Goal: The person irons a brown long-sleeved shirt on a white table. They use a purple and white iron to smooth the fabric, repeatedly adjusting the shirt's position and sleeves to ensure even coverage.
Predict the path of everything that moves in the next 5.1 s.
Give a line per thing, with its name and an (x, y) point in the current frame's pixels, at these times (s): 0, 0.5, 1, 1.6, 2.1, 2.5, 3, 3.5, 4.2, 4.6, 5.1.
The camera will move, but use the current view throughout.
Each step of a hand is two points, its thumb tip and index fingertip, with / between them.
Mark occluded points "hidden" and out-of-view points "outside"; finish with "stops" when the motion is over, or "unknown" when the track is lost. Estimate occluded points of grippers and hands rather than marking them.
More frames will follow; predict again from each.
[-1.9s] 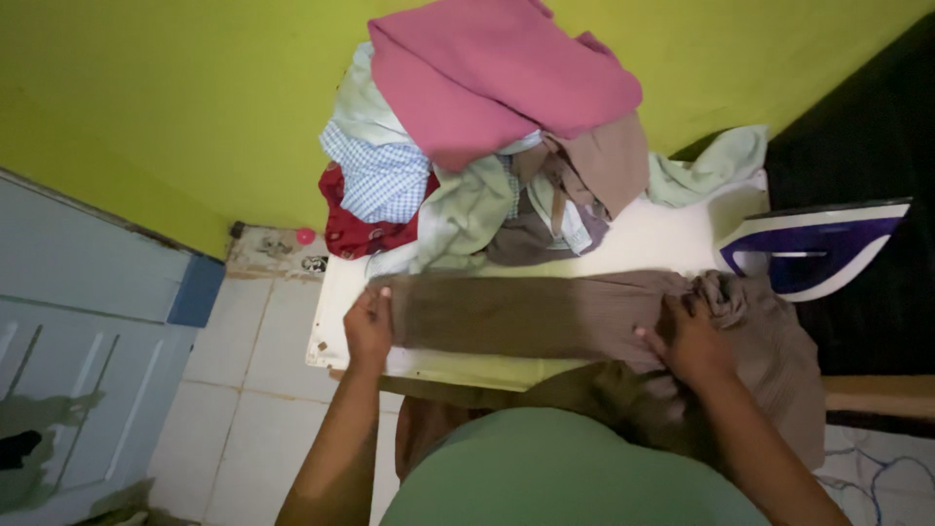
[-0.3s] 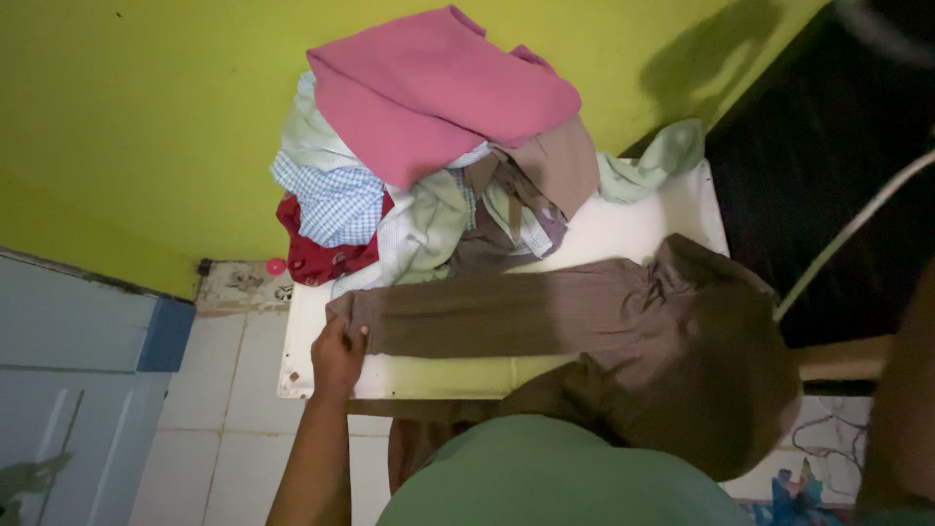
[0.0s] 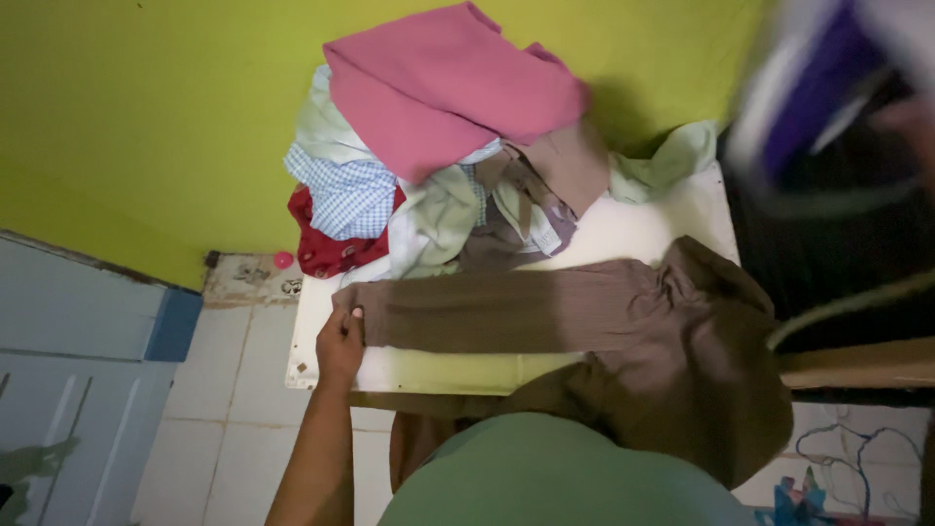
purple and white iron: (818, 95) (593, 309) (578, 309) (515, 298) (407, 330) (402, 333) (437, 341) (463, 348) (506, 344) (591, 322) (427, 314)
brown long-sleeved shirt: (614, 324) (591, 354) (572, 356) (551, 347) (532, 333) (524, 331) (537, 354) stops
left hand: (360, 311)/(354, 311) (355, 309)/(355, 315) (337, 308)/(338, 303) (330, 312)/(329, 308) (320, 316)/(321, 313) (331, 335)/(313, 309) (341, 353)/(335, 316) (340, 354)/(332, 316) (371, 346)/(322, 313) (378, 352)/(337, 309) (385, 360)/(350, 309)
right hand: (768, 216)/(782, 166) (567, 323)/(586, 288) (554, 318)/(577, 293) (505, 300)/(513, 280) (381, 332)/(375, 307) (374, 331)/(351, 302) (419, 349)/(396, 329) (444, 352)/(425, 327) (490, 355)/(471, 325) (578, 323)/(575, 292) (404, 326)/(414, 300)

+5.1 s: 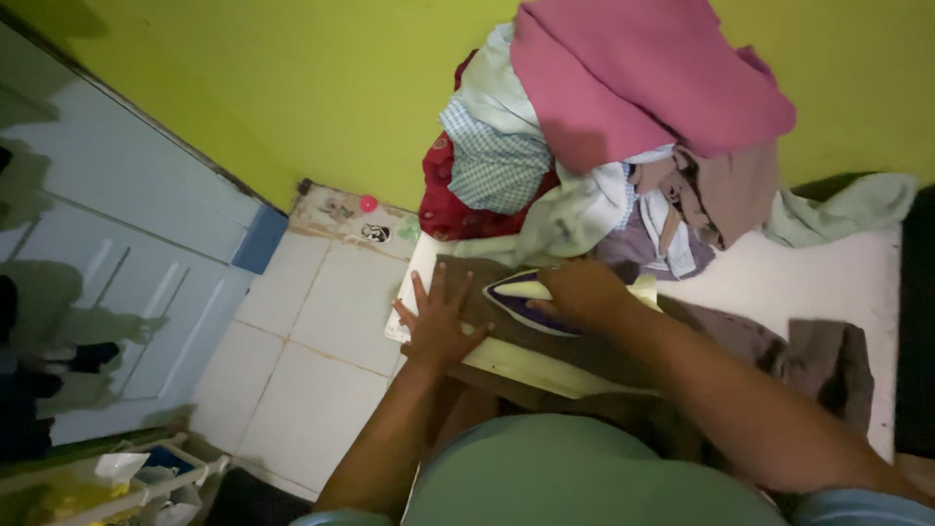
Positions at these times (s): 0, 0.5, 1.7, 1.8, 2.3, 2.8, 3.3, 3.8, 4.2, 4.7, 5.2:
purple and white iron: (558, 302) (568, 297) (675, 312) (621, 313) (565, 320) (628, 337) (727, 373) (638, 328) (559, 330) (545, 322) (572, 349)
right hand: (533, 307)/(546, 283) (539, 300)/(556, 281) (648, 317)/(668, 296) (597, 324)/(613, 300) (543, 329)/(556, 309) (603, 338)/(618, 314) (704, 377)/(735, 370) (610, 332)/(632, 312) (531, 336)/(550, 318) (509, 296)/(527, 288) (563, 325)/(567, 336)

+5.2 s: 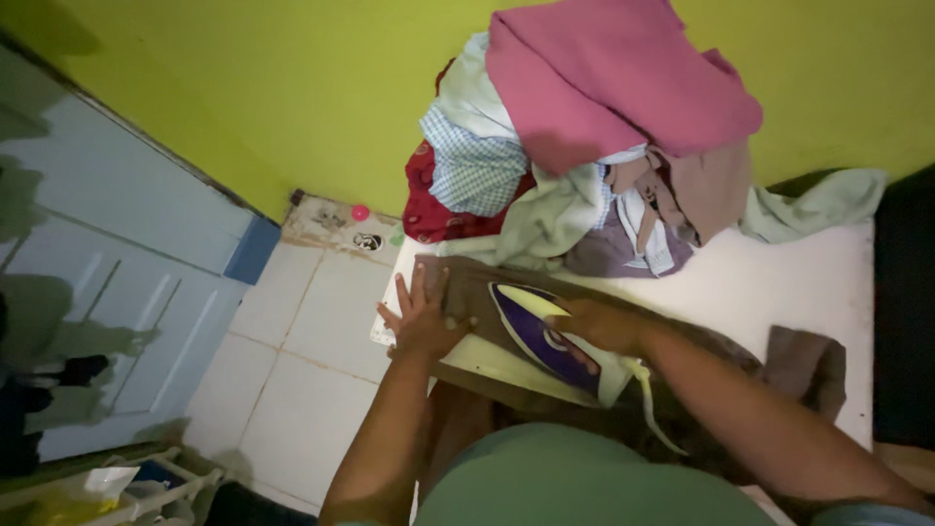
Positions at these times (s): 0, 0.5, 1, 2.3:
purple and white iron: (558, 342) (584, 356) (603, 360) (696, 360)
right hand: (548, 319)/(553, 330) (572, 328)/(571, 337) (597, 332)/(595, 327) (713, 330)/(705, 335)

